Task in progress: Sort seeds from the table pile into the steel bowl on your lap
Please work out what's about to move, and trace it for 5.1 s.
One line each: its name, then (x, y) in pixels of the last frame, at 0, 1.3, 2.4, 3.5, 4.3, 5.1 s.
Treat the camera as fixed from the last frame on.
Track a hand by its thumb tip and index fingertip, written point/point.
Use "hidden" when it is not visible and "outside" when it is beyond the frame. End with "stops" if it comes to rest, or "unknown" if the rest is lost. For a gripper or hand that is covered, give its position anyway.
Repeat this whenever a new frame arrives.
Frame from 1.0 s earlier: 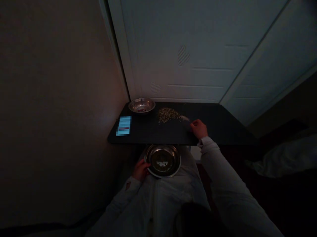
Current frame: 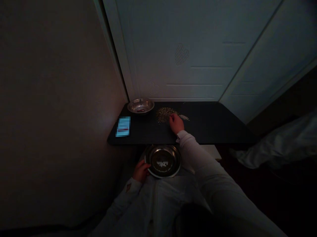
steel bowl with seeds: (163, 161) (163, 161) (162, 161) (154, 159) (141, 159) (141, 158)
clear plastic scraper: (165, 119) (158, 116) (145, 124) (151, 121) (142, 130) (145, 128)
left hand: (150, 166)/(150, 160) (151, 166)/(150, 161) (150, 166)/(149, 161) (144, 165)/(142, 162) (130, 167)/(127, 166) (130, 165)/(127, 163)
right hand: (170, 118)/(169, 117) (163, 115)/(163, 114) (150, 124)/(148, 124) (156, 121)/(155, 121) (149, 131)/(147, 130) (153, 130)/(150, 129)

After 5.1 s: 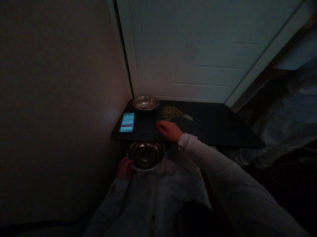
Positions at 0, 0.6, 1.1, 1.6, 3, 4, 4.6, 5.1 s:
steel bowl with seeds: (145, 155) (154, 157) (156, 157) (158, 157) stops
clear plastic scraper: (151, 126) (163, 128) (159, 133) (161, 131) (185, 87) (166, 119) (165, 121) (165, 121)
left hand: (134, 161)/(132, 159) (143, 161)/(142, 157) (145, 160)/(144, 156) (147, 161)/(146, 157) stops
right hand: (158, 128)/(156, 127) (170, 126)/(169, 127) (166, 134)/(164, 134) (168, 133)/(167, 130) (186, 95)/(186, 95) (172, 119)/(171, 118) (171, 121)/(170, 121) (170, 121)/(169, 122)

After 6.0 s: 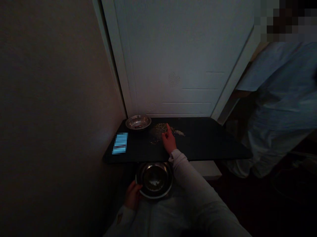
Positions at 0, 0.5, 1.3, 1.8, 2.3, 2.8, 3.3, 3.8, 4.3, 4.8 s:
clear plastic scraper: (158, 133) (143, 129) (161, 137) (156, 136) (154, 136) (152, 138) (152, 138) (149, 142) (147, 144) (147, 142)
right hand: (163, 133)/(166, 123) (149, 124)/(149, 112) (167, 137)/(165, 133) (161, 135)/(160, 132) (159, 137)/(157, 133) (159, 138)/(156, 134) (159, 139)/(156, 136) (155, 142)/(153, 139) (154, 144)/(152, 141) (154, 141)/(152, 139)

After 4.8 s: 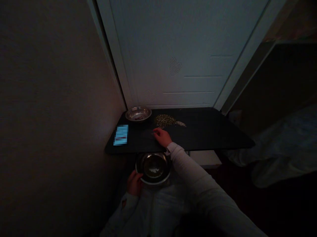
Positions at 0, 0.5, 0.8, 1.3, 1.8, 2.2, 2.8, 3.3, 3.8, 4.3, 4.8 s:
steel bowl with seeds: (153, 167) (153, 167) (153, 167) (152, 167) (153, 166) (153, 167) (152, 168) (158, 174) stops
clear plastic scraper: (148, 134) (144, 137) (145, 138) (141, 137) (143, 136) (152, 135) (148, 144) (176, 161) (172, 165) hidden hidden
left hand: (143, 174)/(141, 170) (143, 173)/(141, 169) (142, 173)/(140, 168) (143, 172)/(140, 167) (143, 171)/(140, 168) (142, 172)/(139, 168) (141, 174)/(139, 170) (144, 177)/(144, 172) (146, 178)/(146, 171) (146, 176)/(148, 172) (129, 141)/(130, 136)
right hand: (154, 134)/(153, 131) (150, 136)/(146, 134) (152, 137)/(148, 136) (147, 135)/(143, 134) (150, 136)/(146, 135) (159, 134)/(156, 132) (154, 145)/(152, 142) (181, 161)/(180, 160) (175, 167)/(176, 164) (177, 166)/(177, 168) (178, 165)/(178, 169)

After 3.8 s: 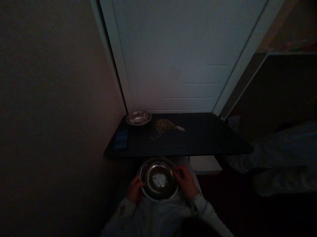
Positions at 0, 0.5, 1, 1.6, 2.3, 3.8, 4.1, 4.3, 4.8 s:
clear plastic scraper: (172, 170) hidden hidden hidden hidden (154, 135) stops
left hand: (145, 183)/(146, 176) (145, 182)/(147, 177) (130, 145)/(130, 140) (129, 135)/(125, 131) (151, 186)/(154, 185) (148, 182)/(150, 178) stops
right hand: (175, 172)/(175, 169) (177, 171)/(176, 173) (178, 171)/(177, 175) (180, 171)/(179, 174) (181, 169)/(180, 171) (159, 135)/(158, 133) (159, 136)/(158, 134) stops

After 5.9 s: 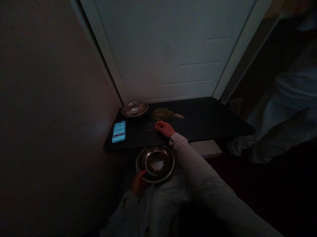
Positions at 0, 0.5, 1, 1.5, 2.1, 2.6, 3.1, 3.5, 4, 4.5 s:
clear plastic scraper: (151, 126) (150, 128) (153, 127) (159, 131) (160, 132) (159, 132) (159, 132) (156, 135) (154, 138) (169, 123)
right hand: (156, 128)/(155, 127) (155, 130)/(155, 129) (159, 129)/(159, 128) (165, 132)/(165, 131) (166, 132)/(165, 132) (166, 132)/(166, 132) (165, 133)/(164, 132) (162, 136)/(162, 135) (161, 139)/(160, 138) (171, 127)/(171, 127)

